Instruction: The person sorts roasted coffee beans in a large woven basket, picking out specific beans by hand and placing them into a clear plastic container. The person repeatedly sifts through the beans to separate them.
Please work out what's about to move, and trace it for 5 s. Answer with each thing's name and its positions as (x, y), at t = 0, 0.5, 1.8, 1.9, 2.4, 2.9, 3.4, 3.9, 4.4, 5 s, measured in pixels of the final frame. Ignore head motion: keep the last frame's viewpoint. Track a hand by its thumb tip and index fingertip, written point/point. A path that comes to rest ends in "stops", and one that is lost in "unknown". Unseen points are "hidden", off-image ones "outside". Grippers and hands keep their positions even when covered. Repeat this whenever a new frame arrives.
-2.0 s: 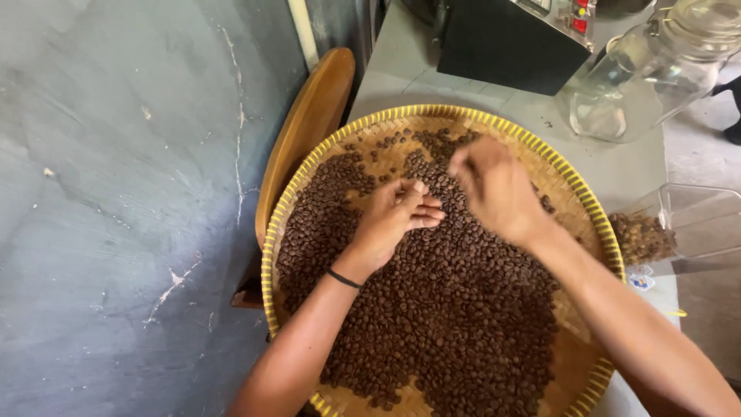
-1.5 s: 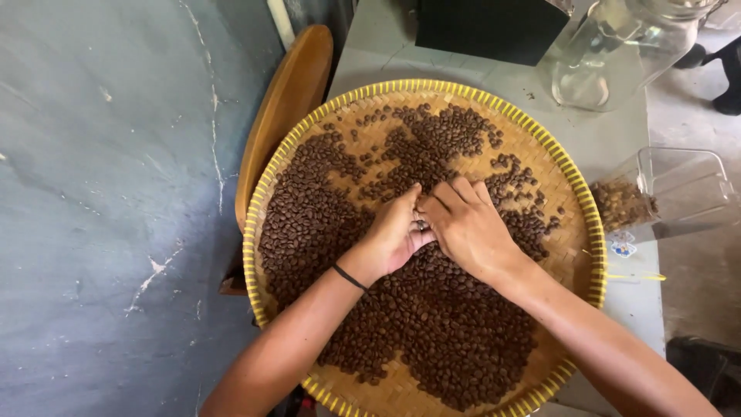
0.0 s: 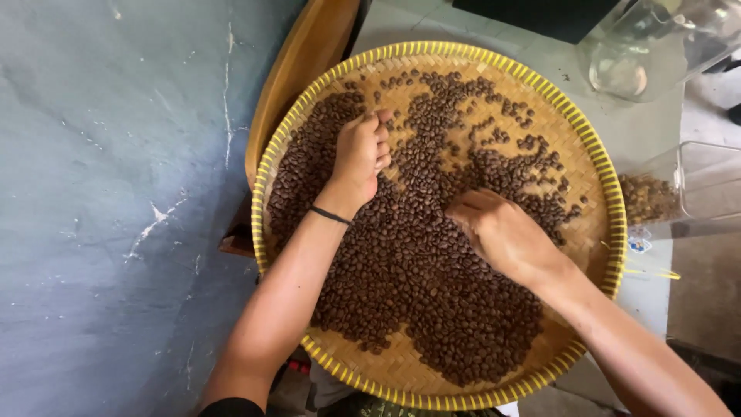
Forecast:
pile of roasted coffee beans: (417, 232) (421, 227) (436, 236) (436, 236) (442, 239) (442, 239) (438, 233) (435, 233) (435, 234) (438, 238)
left hand: (374, 115)/(391, 117) (431, 155)/(421, 158) (463, 199)/(455, 194) (464, 197)/(456, 193) (484, 155)/(502, 186) (485, 160)/(501, 187) (468, 156)/(455, 169) (465, 156)/(454, 170) (460, 155)/(452, 172) (442, 168)/(433, 173)
right hand: (464, 222)/(454, 223) (465, 275)/(443, 270) (528, 204)/(524, 196) (528, 204)/(524, 197) (520, 192)/(515, 187) (517, 183)/(507, 179) (531, 191)/(517, 179) (521, 198)/(518, 187) (517, 204)/(508, 191) (471, 228)/(464, 185)

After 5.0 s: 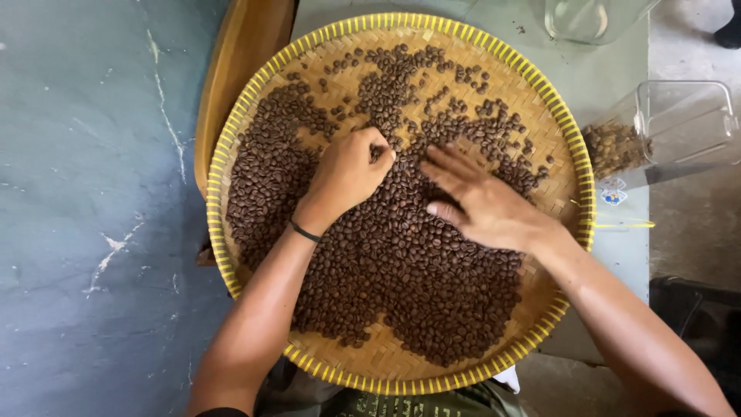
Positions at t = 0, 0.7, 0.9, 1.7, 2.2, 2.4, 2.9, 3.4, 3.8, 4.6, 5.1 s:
handful of light brown coffee beans: hidden hidden (352, 139) (398, 152) (363, 145) (365, 145) (390, 152) (372, 147) (362, 143) (388, 145) (353, 138)
left hand: (393, 148)/(387, 155) (376, 111)/(388, 131) (353, 101)/(360, 117) (375, 101)/(420, 123) (366, 105)/(366, 126) (368, 105)/(371, 125) (377, 105)/(414, 125) (362, 110)/(382, 122) (358, 107)/(365, 125) (362, 101)/(401, 116) (341, 98)/(354, 109)
right hand: (427, 208)/(416, 163) (436, 127)/(427, 117) (432, 131)/(424, 120) (409, 140)/(411, 137) (442, 128)/(431, 125) (439, 131)/(431, 126) (419, 132)/(417, 131) (444, 113)/(435, 111) (427, 135)/(427, 125) (405, 139)/(403, 134) (459, 98)/(441, 98)

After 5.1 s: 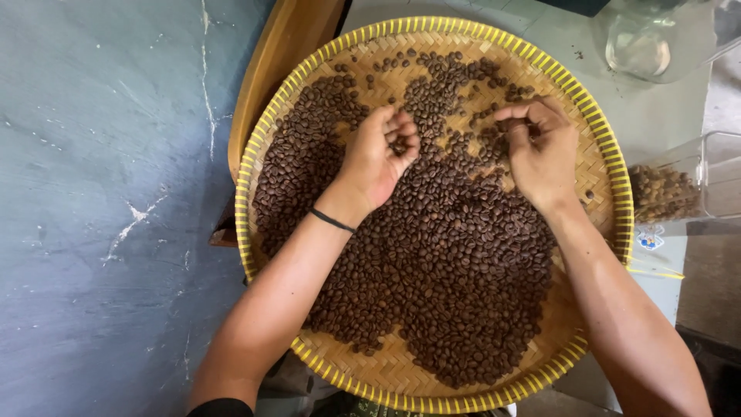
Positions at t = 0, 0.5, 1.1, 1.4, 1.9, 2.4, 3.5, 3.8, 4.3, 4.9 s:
handful of light brown coffee beans: (398, 146) (408, 152) (418, 158) (423, 161) (411, 148) hidden hidden hidden hidden hidden
left hand: (393, 103)/(405, 117) (363, 95)/(357, 119) (406, 108)/(440, 127) (414, 110)/(450, 132) (430, 125)/(436, 118) (396, 122)/(414, 128) (384, 175)/(384, 154) (382, 171)/(378, 163) (406, 174)/(399, 183) (433, 212)/(409, 217)
right hand: (515, 123)/(497, 119) (460, 143)/(460, 136) (447, 141)/(448, 140) (445, 146)/(447, 143) (461, 143)/(453, 134) (456, 164)/(442, 154) (460, 180)/(450, 179) (473, 195)/(455, 187) (465, 231)/(449, 205) (462, 332)/(451, 283)

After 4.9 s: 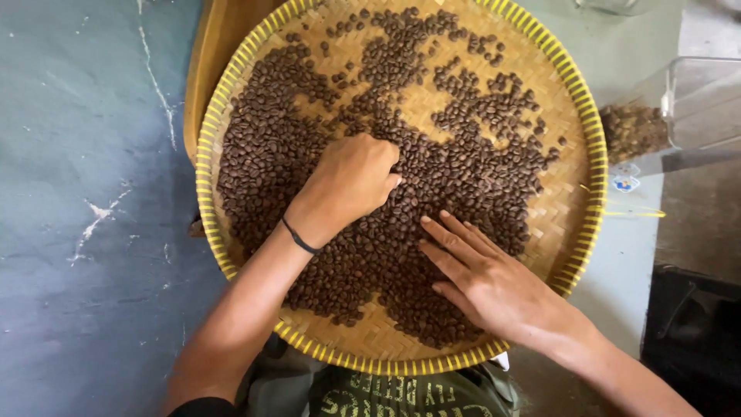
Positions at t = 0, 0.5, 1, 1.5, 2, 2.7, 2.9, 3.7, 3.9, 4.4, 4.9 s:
pile of roasted coffee beans: (391, 191) (393, 193) (396, 194) (397, 194) (398, 196) (399, 204) (398, 200) (403, 198) (402, 198) (394, 195) (396, 193)
left hand: (399, 175)/(372, 181) (397, 187)/(399, 180) (407, 182)/(409, 171) (402, 173)/(400, 165) (399, 173)/(397, 165) (401, 167)/(394, 155) (400, 167)/(393, 155) (414, 167)/(412, 161) (431, 186)/(426, 176) (426, 198)/(425, 190) (442, 259)/(448, 239)
right hand: (435, 291)/(420, 244) (466, 254)/(437, 235) (470, 215)/(449, 184) (509, 175)/(491, 145) (481, 252)/(454, 236) (443, 208)/(428, 167) (490, 177)/(478, 159) (484, 212)/(469, 208) (455, 214)/(447, 206) (473, 200)/(464, 193) (483, 273)/(474, 254)

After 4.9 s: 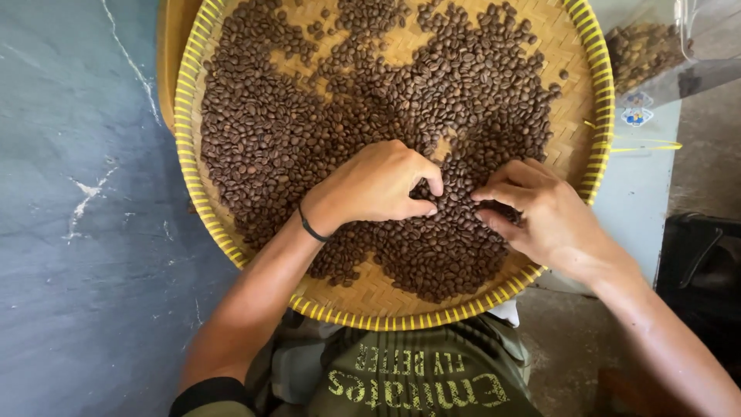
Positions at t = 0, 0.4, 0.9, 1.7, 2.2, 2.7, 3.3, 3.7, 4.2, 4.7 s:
handful of light brown coffee beans: hidden hidden hidden (413, 144) (470, 127) (535, 100) (632, 61) (714, 28) hidden hidden
left hand: (435, 209)/(441, 189) (435, 201)/(435, 193) (435, 143)/(435, 143) (400, 73)/(454, 118) (441, 89)/(489, 63) (566, 79)/(585, 25) (614, 17)/outside (604, 60)/(596, 37) (386, 109)/(376, 68) (358, 122)/(347, 92)
right hand: (480, 221)/(469, 202) (471, 230)/(467, 214) (474, 164)/(473, 150) (455, 126)/(444, 115) (508, 82)/(464, 83) (512, 76)/(474, 76) outside outside/(704, 12) outside (386, 102)/(369, 60)

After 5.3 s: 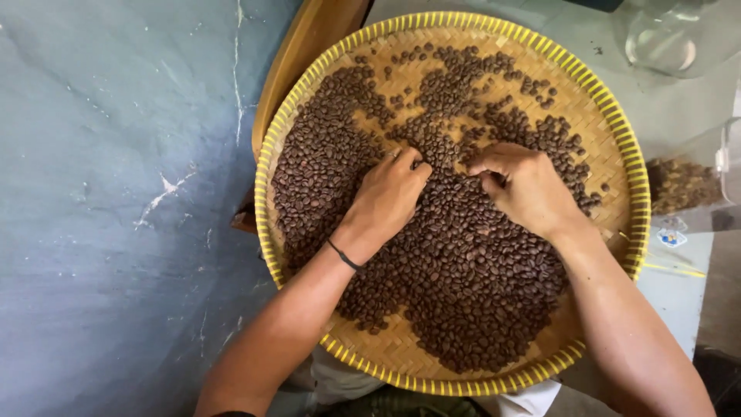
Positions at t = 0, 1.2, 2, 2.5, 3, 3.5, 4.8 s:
left hand: (414, 196)/(421, 177) (383, 133)/(340, 103) (479, 194)/(462, 140) (468, 181)/(467, 156) (388, 157)/(387, 125) (450, 206)/(460, 190) (424, 170)/(433, 170)
right hand: (482, 176)/(470, 168) (514, 156)/(492, 148) (510, 156)/(489, 147) (524, 153)/(498, 142) (497, 180)/(471, 182) (534, 147)/(515, 141) (540, 150)/(516, 135)

